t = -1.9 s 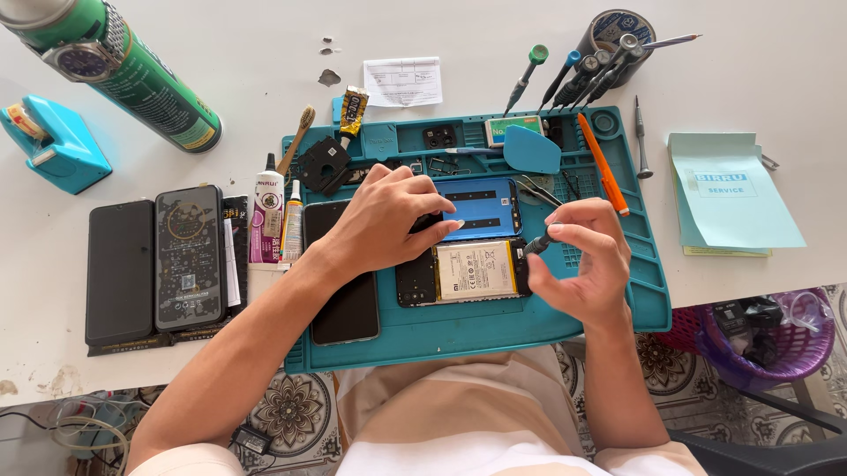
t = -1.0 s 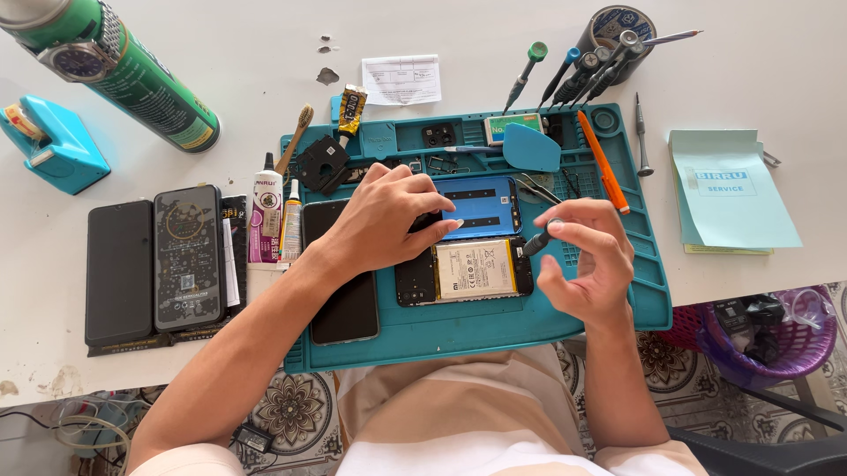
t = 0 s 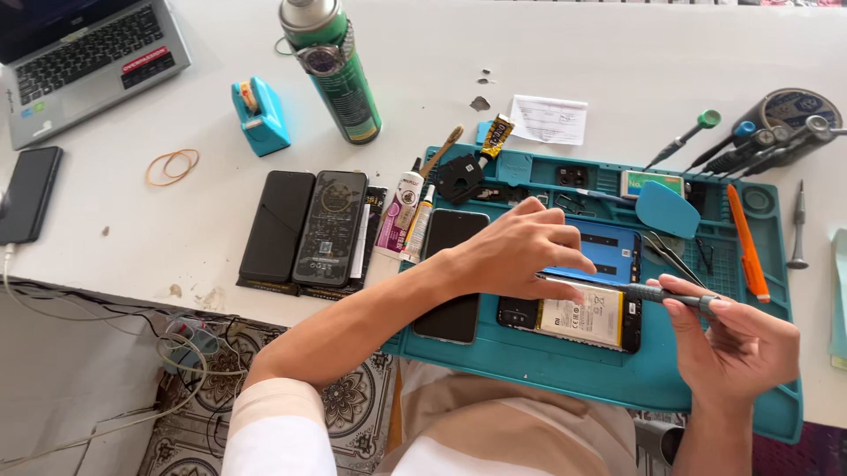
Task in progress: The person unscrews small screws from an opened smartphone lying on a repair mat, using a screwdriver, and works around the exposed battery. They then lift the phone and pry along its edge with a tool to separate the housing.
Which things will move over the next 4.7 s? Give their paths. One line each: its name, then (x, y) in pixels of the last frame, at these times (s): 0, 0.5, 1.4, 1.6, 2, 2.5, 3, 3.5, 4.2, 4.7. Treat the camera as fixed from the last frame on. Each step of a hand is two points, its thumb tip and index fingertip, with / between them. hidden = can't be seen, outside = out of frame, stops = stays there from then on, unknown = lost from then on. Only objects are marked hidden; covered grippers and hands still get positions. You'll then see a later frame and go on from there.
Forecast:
gray precision screwdriver: (651, 292) (643, 304) (688, 308) (694, 308) (703, 311) (684, 325) (676, 329) (674, 331) (675, 322) (659, 337)
left hand: (581, 309)/(591, 275) (582, 308)/(582, 291) (564, 265)/(562, 262) (564, 268)/(563, 263) (569, 261)/(568, 259) (572, 269)/(567, 262) (574, 272)/(570, 263) (576, 274)/(570, 262) (573, 270)/(570, 263) (579, 259)/(570, 260)
right hand: (674, 301)/(720, 303) (677, 313)/(721, 314) (721, 291)/(762, 297) (727, 291)/(768, 299) (734, 284)/(763, 289) (709, 305)/(748, 317) (695, 313)/(730, 320) (690, 316)/(724, 322) (642, 320)/(695, 312) (648, 342)/(679, 327)

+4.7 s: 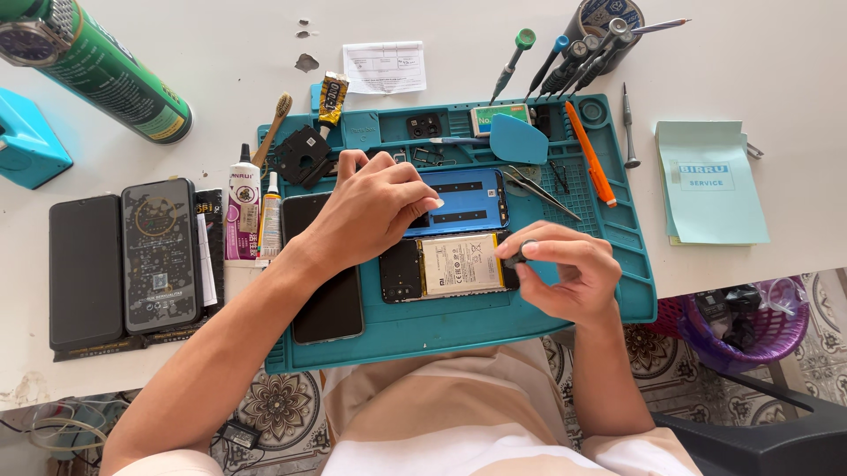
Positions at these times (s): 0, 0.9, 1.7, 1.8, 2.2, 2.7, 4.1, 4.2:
gray precision screwdriver: (516, 259) (528, 244) (533, 247) (532, 246) (524, 238) (520, 239) stops
left hand: (436, 205)/(431, 208) (442, 216)/(432, 211) (443, 216)/(433, 209) (442, 216)/(431, 209) (441, 216)/(432, 210) stops
right hand: (511, 265)/(527, 246) (513, 253)/(543, 229) (513, 255)/(552, 231) (511, 253)/(549, 230) (510, 244)/(527, 220) (510, 245)/(522, 220) (500, 264)/(520, 231) (500, 260)/(521, 225)

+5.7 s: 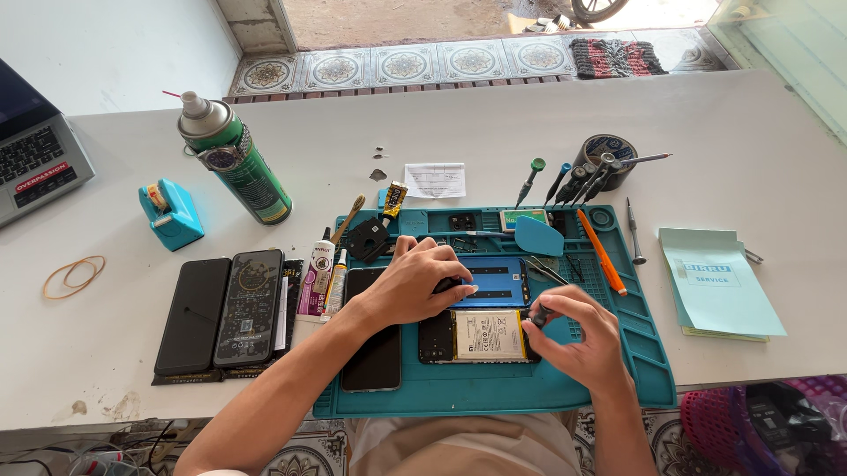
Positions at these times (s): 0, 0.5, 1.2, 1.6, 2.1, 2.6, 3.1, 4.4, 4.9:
gray precision screwdriver: (540, 316) (542, 318) (544, 318) (546, 312) (548, 321) (546, 310) (531, 318) (582, 277) (574, 282)
left hand: (471, 294)/(466, 286) (472, 295)/(467, 285) (472, 294)/(469, 286) (472, 295)/(467, 287) (473, 295)/(470, 286) (486, 330)/(488, 300) (483, 321)/(484, 317) (465, 289)/(460, 282) (466, 290)/(461, 282)
right hand: (526, 327)/(542, 296) (534, 332)/(545, 299) (538, 330)/(548, 303) (535, 318)/(551, 293) (547, 311)/(563, 292) (566, 314)/(600, 306) (546, 328)/(577, 315) (570, 284)/(592, 249) (558, 288)/(594, 252)

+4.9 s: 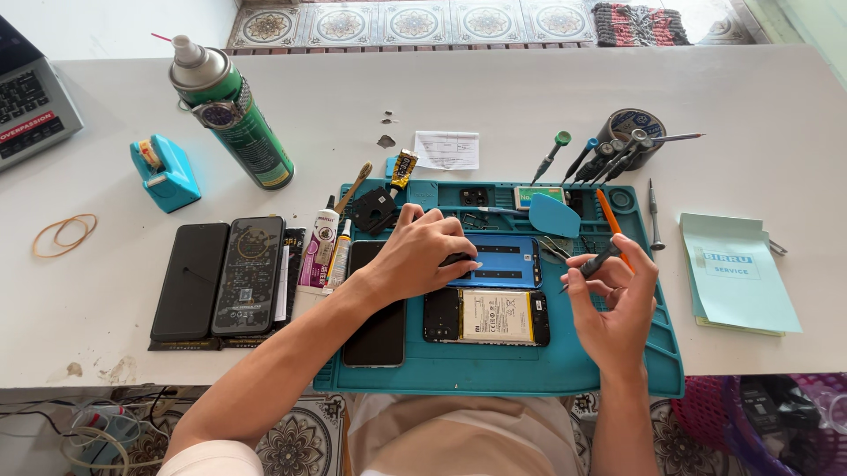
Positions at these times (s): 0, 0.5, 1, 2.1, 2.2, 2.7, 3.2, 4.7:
gray precision screwdriver: (592, 266) (563, 293) (567, 302) (559, 333) (565, 325) (561, 335) (565, 336) (571, 331)
right hand: (573, 272)/(616, 236) (547, 299)/(577, 272) (553, 304)/(588, 281) (538, 338)/(573, 319) (545, 327)/(580, 308) (554, 350)/(580, 325) (562, 361)/(577, 331) (560, 340)/(589, 320)

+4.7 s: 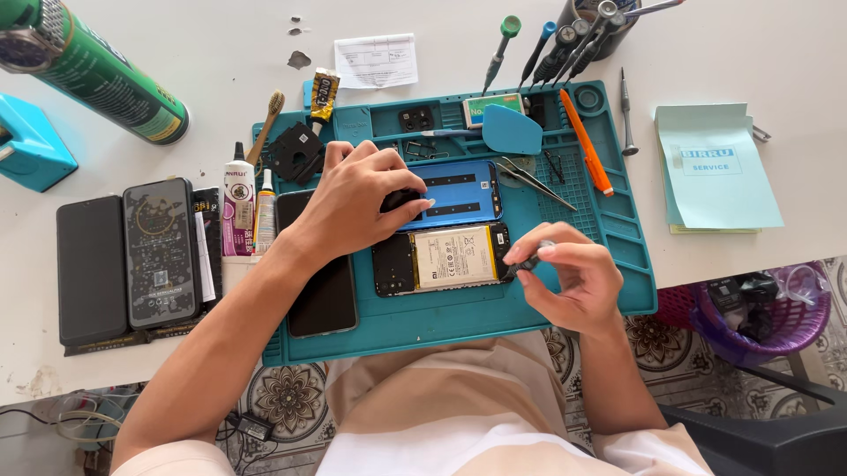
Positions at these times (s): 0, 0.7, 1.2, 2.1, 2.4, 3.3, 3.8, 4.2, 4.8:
right hand: (517, 272)/(544, 250) (504, 283)/(533, 256) (493, 268)/(522, 240) (503, 264)/(523, 236) (505, 270)/(527, 249) (512, 270)/(529, 245) (504, 273)/(528, 250) (496, 275)/(524, 246) (497, 267)/(530, 240)

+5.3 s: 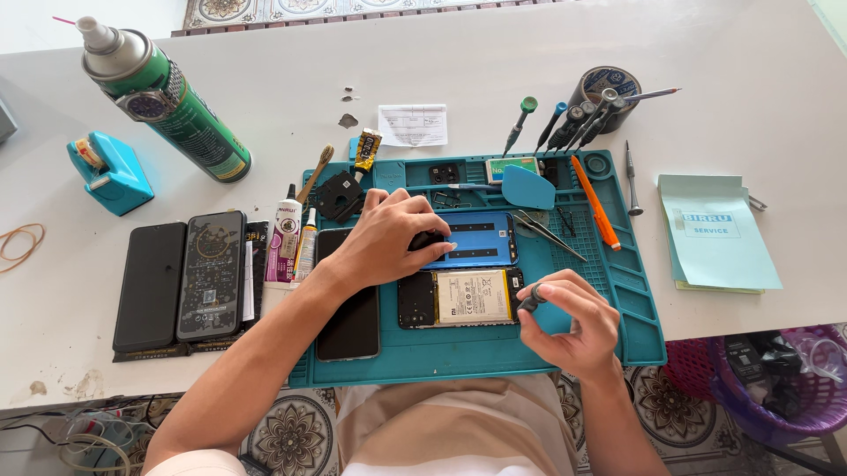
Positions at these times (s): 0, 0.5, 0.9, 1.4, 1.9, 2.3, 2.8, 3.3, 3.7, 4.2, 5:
gray precision screwdriver: (531, 301) (549, 277) (535, 291) (533, 290) (554, 285) (563, 300) (548, 306) (552, 299) (544, 298) (544, 306) (548, 313)
left hand: (450, 252)/(445, 240) (450, 253)/(444, 240) (479, 312)/(478, 293) (476, 297)/(473, 288) (449, 250)/(450, 244) (448, 251)/(450, 246) (450, 252)/(451, 246) (451, 255)/(451, 247) stops
right hand: (519, 307)/(543, 285) (560, 283)/(610, 275) (554, 295)/(598, 289) (556, 291)/(598, 286) (574, 276)/(615, 270) (581, 286)/(619, 286) (551, 292)/(580, 288) (527, 302)/(564, 286) (523, 303)/(552, 286) (522, 309)/(554, 296) (533, 317)/(562, 306)

